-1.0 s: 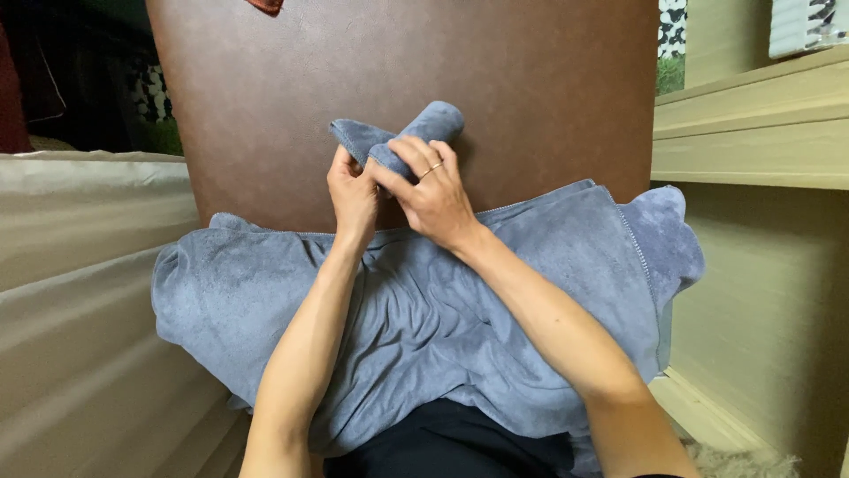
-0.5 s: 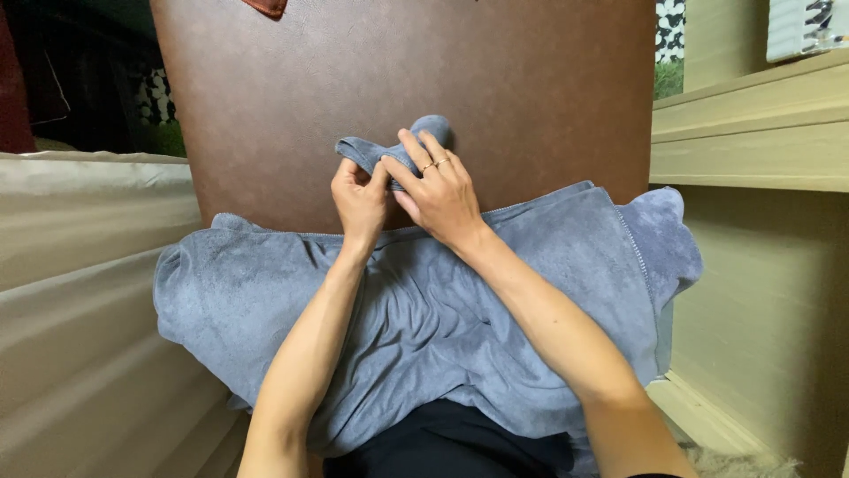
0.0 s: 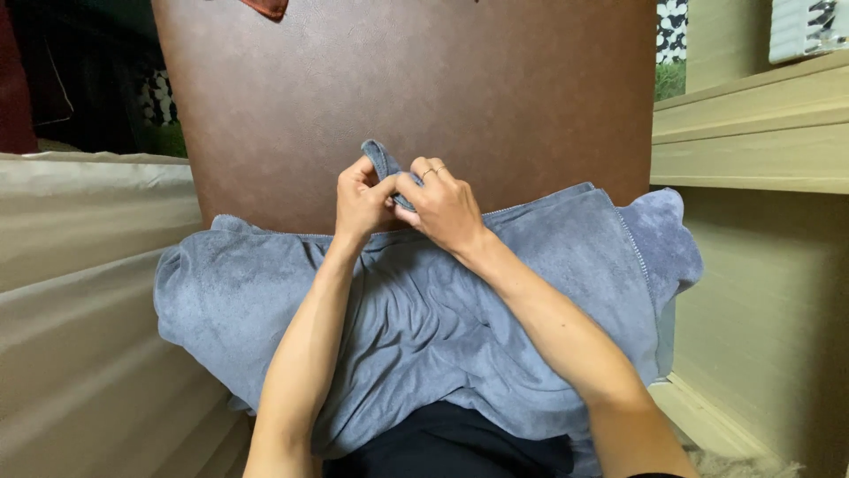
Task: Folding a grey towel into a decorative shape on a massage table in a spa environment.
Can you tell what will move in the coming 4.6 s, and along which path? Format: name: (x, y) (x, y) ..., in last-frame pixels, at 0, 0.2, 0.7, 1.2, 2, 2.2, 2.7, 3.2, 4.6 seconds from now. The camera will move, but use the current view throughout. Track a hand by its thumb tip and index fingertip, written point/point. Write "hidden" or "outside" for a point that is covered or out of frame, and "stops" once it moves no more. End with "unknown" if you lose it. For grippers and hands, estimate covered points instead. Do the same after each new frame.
small rolled grey towel: (395, 181) (396, 183) (404, 187) (415, 183) (417, 228) (409, 234) (400, 219) (412, 233) (447, 242)
left hand: (398, 180)/(392, 178) (400, 188)/(395, 184) (398, 184)/(398, 189) (406, 178)/(407, 169) (412, 188)/(414, 177) (401, 193)/(403, 187) (388, 169)/(381, 159) (406, 195)/(420, 179) (430, 210)/(419, 203)
right hand: (392, 205)/(405, 188) (395, 207)/(403, 192) (407, 207)/(410, 195) (395, 204)/(419, 195) (407, 189)/(425, 195) (401, 191)/(415, 199) (401, 183)/(403, 185) (411, 201)/(418, 201) (407, 177)/(431, 194)

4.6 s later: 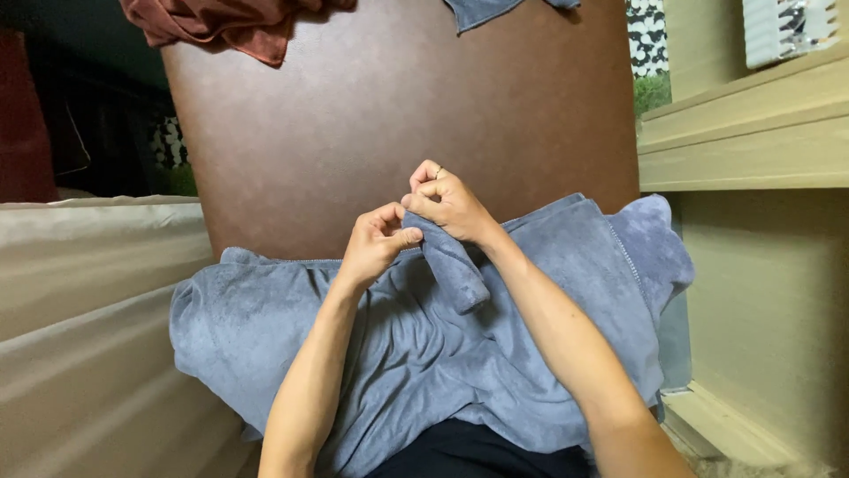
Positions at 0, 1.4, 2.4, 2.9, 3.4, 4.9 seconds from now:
small rolled grey towel: (446, 260) (410, 200) (414, 206) (408, 194) (409, 192) hidden
left hand: (427, 231)/(417, 225) (402, 207)/(386, 197) (417, 212)/(412, 217) (399, 198)/(383, 188) (401, 197)/(392, 190) (406, 205)/(400, 185)
right hand: (403, 201)/(428, 216) (399, 227)/(405, 182) (416, 237)/(409, 194) (414, 226)/(410, 175) (409, 224)/(404, 167) unknown

